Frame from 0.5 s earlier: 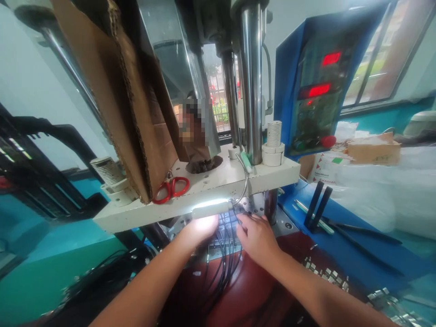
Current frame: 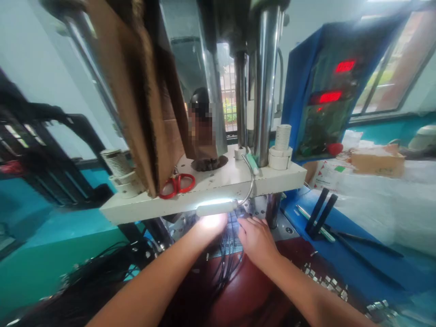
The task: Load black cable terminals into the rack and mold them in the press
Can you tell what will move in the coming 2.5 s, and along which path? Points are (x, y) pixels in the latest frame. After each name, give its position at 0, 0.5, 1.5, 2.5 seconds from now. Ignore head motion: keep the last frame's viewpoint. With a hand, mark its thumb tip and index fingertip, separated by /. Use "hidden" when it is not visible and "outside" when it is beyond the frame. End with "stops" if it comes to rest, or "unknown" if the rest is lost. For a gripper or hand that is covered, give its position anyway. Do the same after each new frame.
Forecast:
right hand: (243, 226)/(237, 223) (222, 215)/(223, 208) (221, 216)/(221, 210) (223, 212)/(221, 214)

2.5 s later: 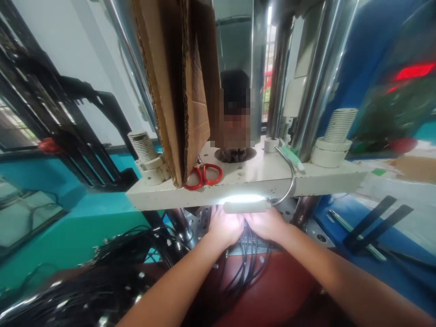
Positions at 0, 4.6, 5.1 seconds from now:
small bunch of black cables with terminals: (247, 259) (232, 276) (219, 283)
left hand: (240, 211)/(240, 204) (244, 275)/(237, 256) outside
right hand: (245, 208)/(242, 209) (247, 248)/(242, 250) (241, 268)/(239, 266)

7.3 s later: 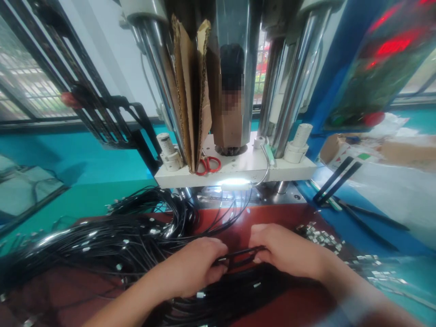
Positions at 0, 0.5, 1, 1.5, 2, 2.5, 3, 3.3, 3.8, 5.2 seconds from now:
bundle of black cables with metal terminals: (238, 257) (240, 250) (241, 245) (241, 249) (243, 264) (244, 267) (245, 263) (246, 262) (245, 241) (256, 250)
left hand: (225, 269)/(224, 270) (227, 258)/(224, 264) (229, 257)/(222, 267) (229, 267)/(228, 263) (227, 284)/(225, 276) (226, 277)/(224, 280) (228, 284)/(225, 281) (227, 287)/(227, 282) (227, 258)/(224, 257) unknown
right hand: (259, 258)/(259, 260) (259, 254)/(262, 254) (261, 245)/(257, 244) (261, 250)/(262, 252) (267, 268)/(265, 267) (269, 275)/(268, 271) (270, 276)/(269, 269) (270, 277)/(268, 268) (281, 243)/(274, 239) (296, 184)/(288, 195)

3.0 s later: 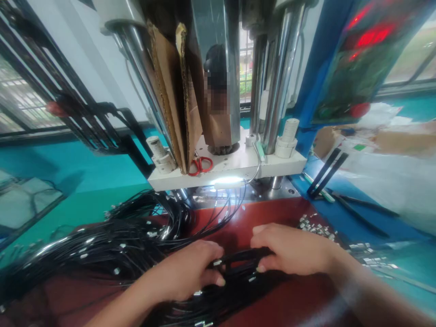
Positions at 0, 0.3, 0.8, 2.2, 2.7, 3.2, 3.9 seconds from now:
bundle of black cables with metal terminals: (240, 259) (240, 258) (238, 238) (239, 244) (240, 244) (234, 243) (232, 242)
left hand: (223, 280)/(220, 277) (222, 283)/(222, 279) (218, 254)/(217, 254) unknown
right hand: (263, 270)/(263, 263) (264, 271)/(262, 262) (274, 238)/(267, 234) (275, 178)/(270, 189) (277, 184)/(270, 187) (291, 192)/(263, 190) (247, 224)/(251, 224)

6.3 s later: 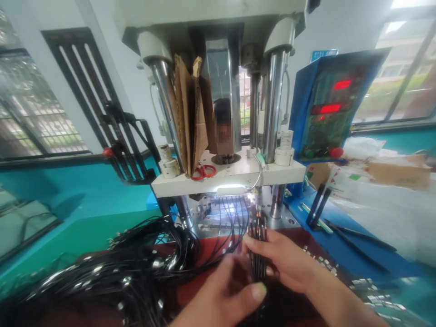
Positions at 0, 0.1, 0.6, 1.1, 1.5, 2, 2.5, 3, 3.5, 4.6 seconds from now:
bundle of black cables with metal terminals: (258, 259) (258, 263) (263, 272) (257, 266) (255, 270) (258, 270) (258, 270) (258, 271) (257, 268) (254, 266)
right hand: (247, 239)/(247, 249) (248, 240)/(247, 247) (261, 223)/(255, 221) (263, 234)/(262, 239) (261, 240)/(263, 242) (255, 238)/(257, 241) (261, 227)/(255, 231) (260, 236)/(255, 221) (261, 234)/(260, 216) (262, 246)/(255, 235)

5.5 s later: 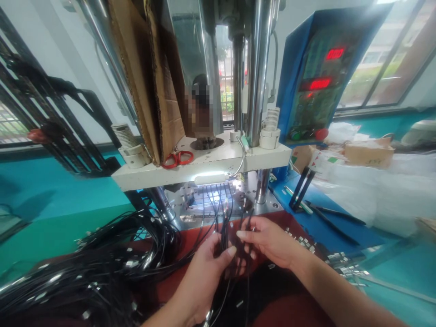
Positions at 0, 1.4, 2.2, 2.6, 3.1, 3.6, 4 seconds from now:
bundle of black cables with metal terminals: (230, 254) (238, 270) (233, 277) (235, 274) (235, 264) (236, 265) (235, 271)
long metal terminal rack bar: hidden hidden (253, 224) (259, 217) (247, 215) stops
left hand: (238, 245)/(239, 240) (249, 250)/(250, 245) (245, 258)/(243, 251) (253, 252)/(247, 247) (251, 244)/(248, 245) (254, 247)/(252, 246) (255, 245)/(251, 250)
right hand: (239, 234)/(239, 234) (235, 225)/(234, 236) (268, 231)/(258, 227) (265, 230)/(267, 239) (258, 217)/(251, 230) (258, 219)/(249, 222) (258, 220)/(250, 222)

